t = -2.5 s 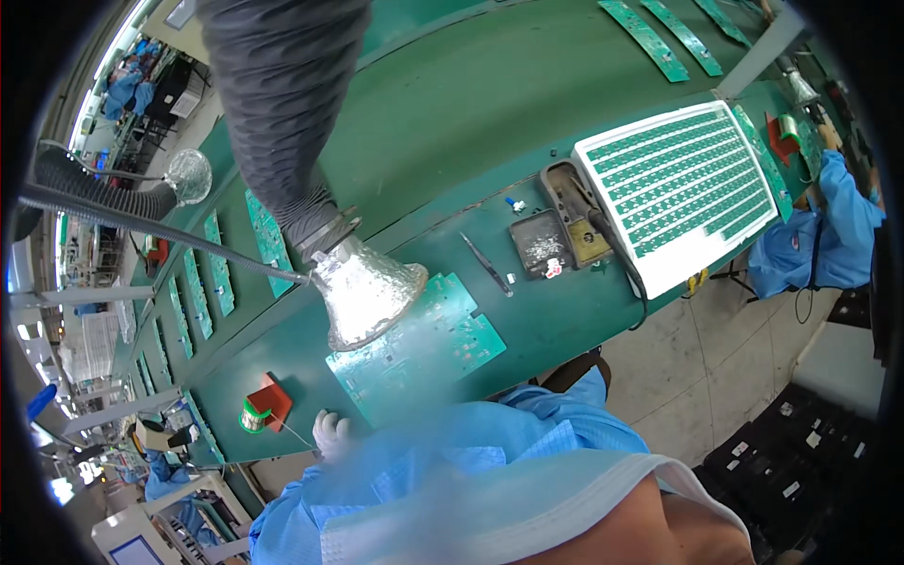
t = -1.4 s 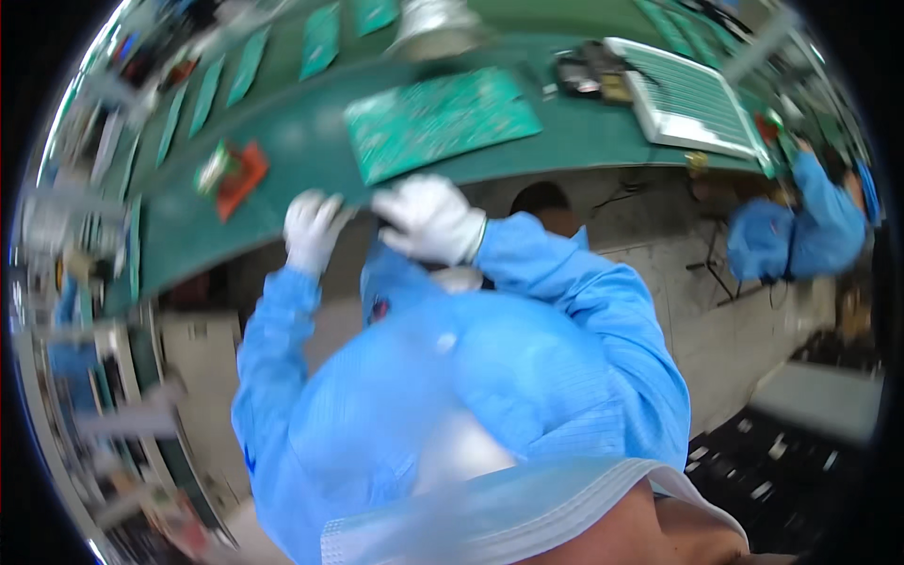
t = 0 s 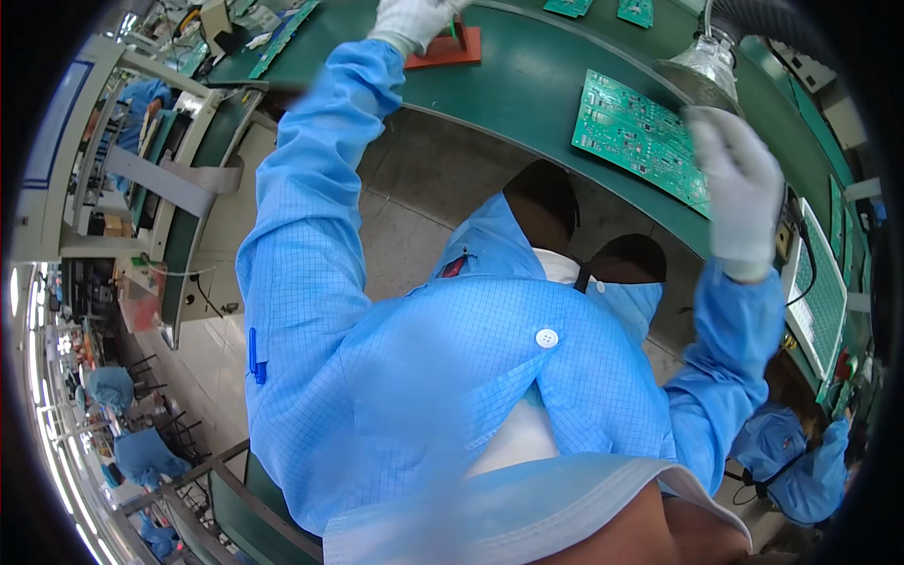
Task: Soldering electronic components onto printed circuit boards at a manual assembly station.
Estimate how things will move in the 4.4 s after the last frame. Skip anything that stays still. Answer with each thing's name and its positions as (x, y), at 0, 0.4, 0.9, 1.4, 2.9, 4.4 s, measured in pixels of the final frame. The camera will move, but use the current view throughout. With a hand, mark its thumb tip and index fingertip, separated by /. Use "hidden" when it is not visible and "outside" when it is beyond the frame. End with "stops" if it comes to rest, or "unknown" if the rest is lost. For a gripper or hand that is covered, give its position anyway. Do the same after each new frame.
large green circuit board: (643, 138) (643, 138) (643, 138) (643, 138) (657, 152) (647, 150)
length of solder wire: hidden hidden (568, 226) (601, 229) hidden (689, 154)
left hand: (462, 11)/(456, 2) (370, 44)/(373, 63) (421, 248)/(414, 243) (574, 223)/(587, 216) (641, 194)/(641, 169) (677, 189)/(673, 156)

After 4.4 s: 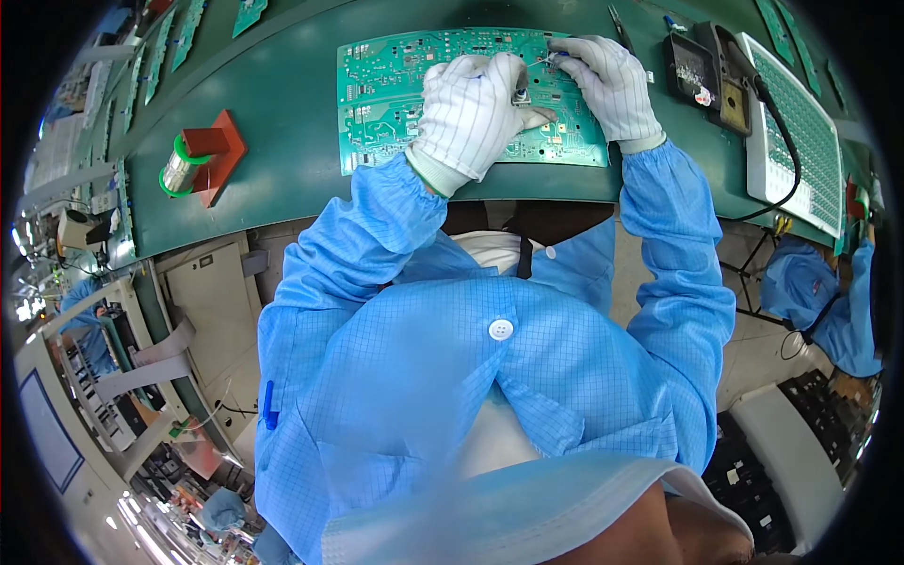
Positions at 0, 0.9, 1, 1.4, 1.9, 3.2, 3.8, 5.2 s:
black soldering iron: (756, 82) (756, 82) (756, 82) (756, 82) (756, 82) (756, 82) (756, 82) (631, 137)
length of solder wire: (537, 62) (576, 96) (580, 104) (583, 117) (587, 122) (561, 241) hidden hidden
potentiometer with blue shaft: (520, 96) hidden hidden hidden hidden (552, 137) stops
left hand: (543, 120)/(514, 81) (545, 124)/(552, 105) (549, 129)/(556, 111) (548, 131)/(557, 118) (549, 130)/(562, 120) (542, 252)/(531, 237) (474, 89)/(455, 85) (540, 31)/(534, 27)
right hand: (560, 63)/(556, 44) (545, 63)/(555, 50) (544, 63)/(555, 50) (544, 62)/(555, 49) (545, 63)/(555, 49) (779, 72)/(768, 67) (785, 134)/(787, 140) (587, 128)/(605, 117)

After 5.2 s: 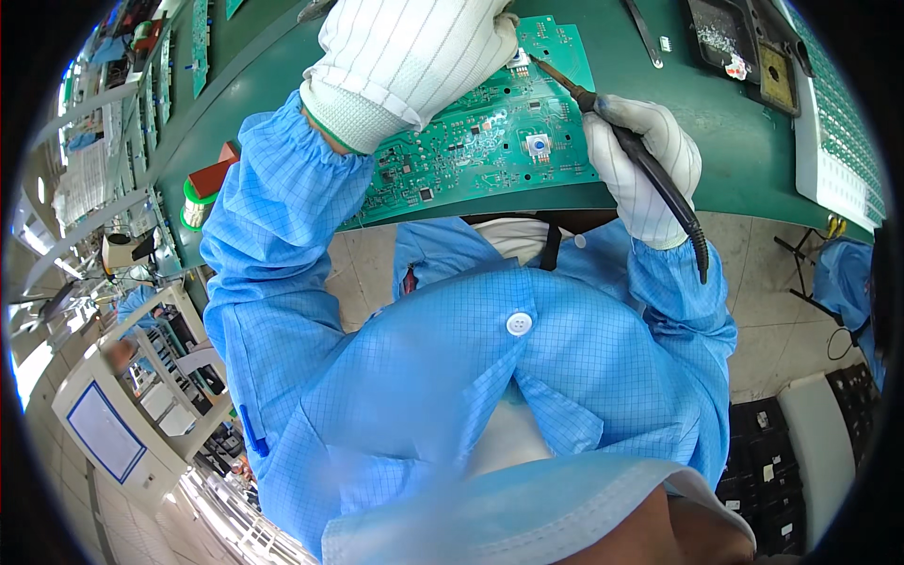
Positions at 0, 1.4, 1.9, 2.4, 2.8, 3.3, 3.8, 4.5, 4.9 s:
large green circuit board: (459, 120) (459, 120) (459, 120) (453, 120) (452, 121) (452, 121) (452, 121) (452, 121) (434, 128)
black soldering iron: (629, 141) (620, 135) (622, 136) (578, 172) (490, 169) (483, 165) (480, 166) (493, 172) (568, 159)
length of solder wire: hidden hidden (501, 23) (490, 41) (480, 57) (488, 62) (496, 61) (494, 45) (493, 36)
left hand: (496, 13)/(485, 11) (497, 43)/(482, 33) (505, 57)/(478, 37) (460, 39)/(440, 48) (454, 57)/(438, 58) (461, 69)/(449, 61) (473, 71)/(462, 56) (539, 46)/(482, 31) (502, 54)/(453, 46)
right hand: (586, 120)/(604, 106) (581, 118)/(605, 104) (589, 120)/(610, 107) (578, 136)/(591, 126) (519, 132)/(513, 119) (514, 133)/(510, 114) (513, 124)/(509, 114) (523, 149)/(508, 113) (584, 138)/(585, 126)

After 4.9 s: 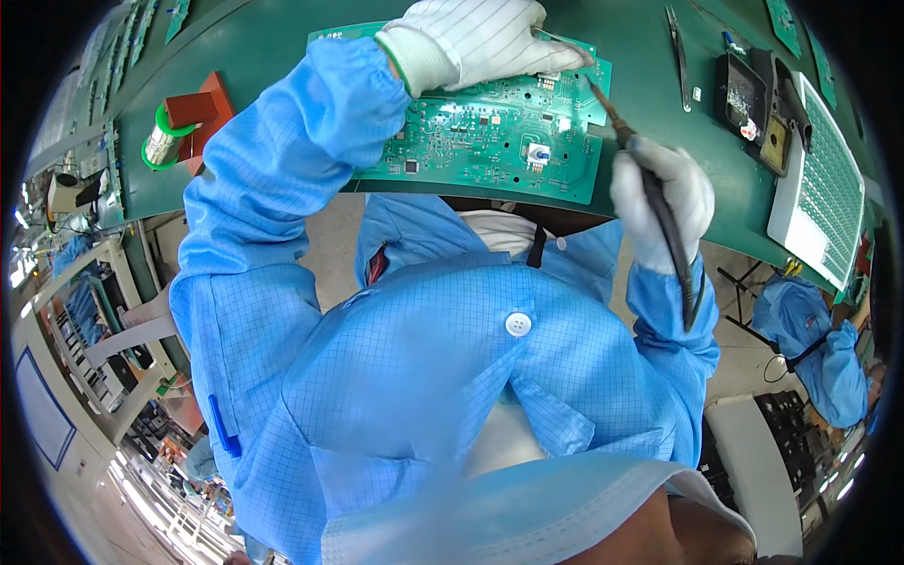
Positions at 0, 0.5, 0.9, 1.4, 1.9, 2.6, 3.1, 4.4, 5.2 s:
black soldering iron: (646, 172) (673, 154) (663, 152) (653, 154) (643, 164) (633, 163) (626, 169) (626, 172) (716, 170)
length of solder wire: (557, 37) (527, 79) (535, 84) (533, 81) (522, 80) (522, 83) (523, 82) (527, 86) hidden
left hand: (564, 56)/(509, 32) (507, 78)/(489, 66) (508, 73)/(499, 63) (501, 65)/(490, 57) (494, 72)/(494, 62) (493, 81)/(494, 70) (497, 84)/(496, 73) (501, 83)/(497, 70) (528, 8)/(543, 0)
right hand: (621, 153)/(634, 144) (643, 142)/(660, 127) (642, 157)/(644, 137) (636, 163)/(633, 139) (621, 173)/(622, 150) (612, 173)/(612, 150) (609, 176)/(609, 154) (608, 178)/(607, 152) (699, 163)/(720, 153)

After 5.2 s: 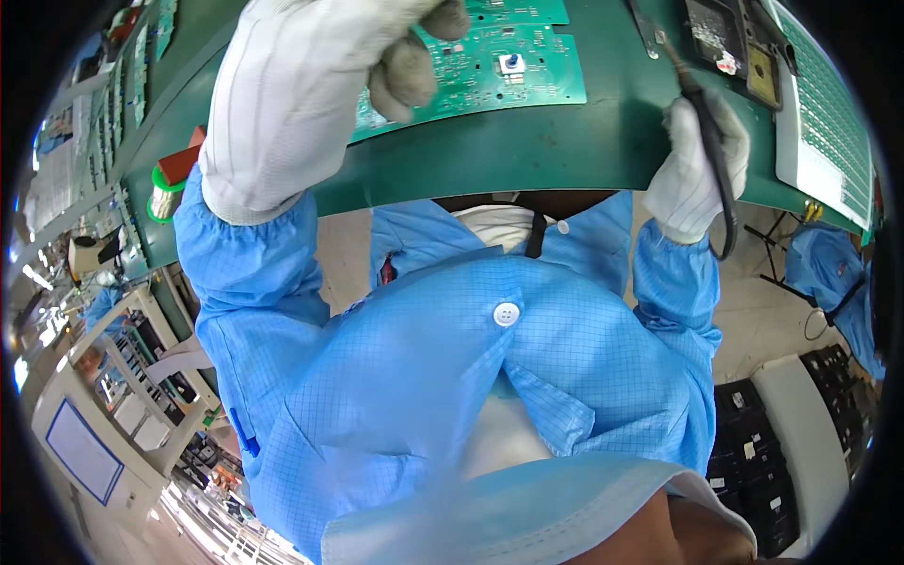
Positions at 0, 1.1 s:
black soldering iron: (701, 116) (610, 151)
left hand: (413, 5)/outside (502, 20)/(490, 5)
right hand: (681, 113)/(701, 97) (575, 137)/(595, 120)

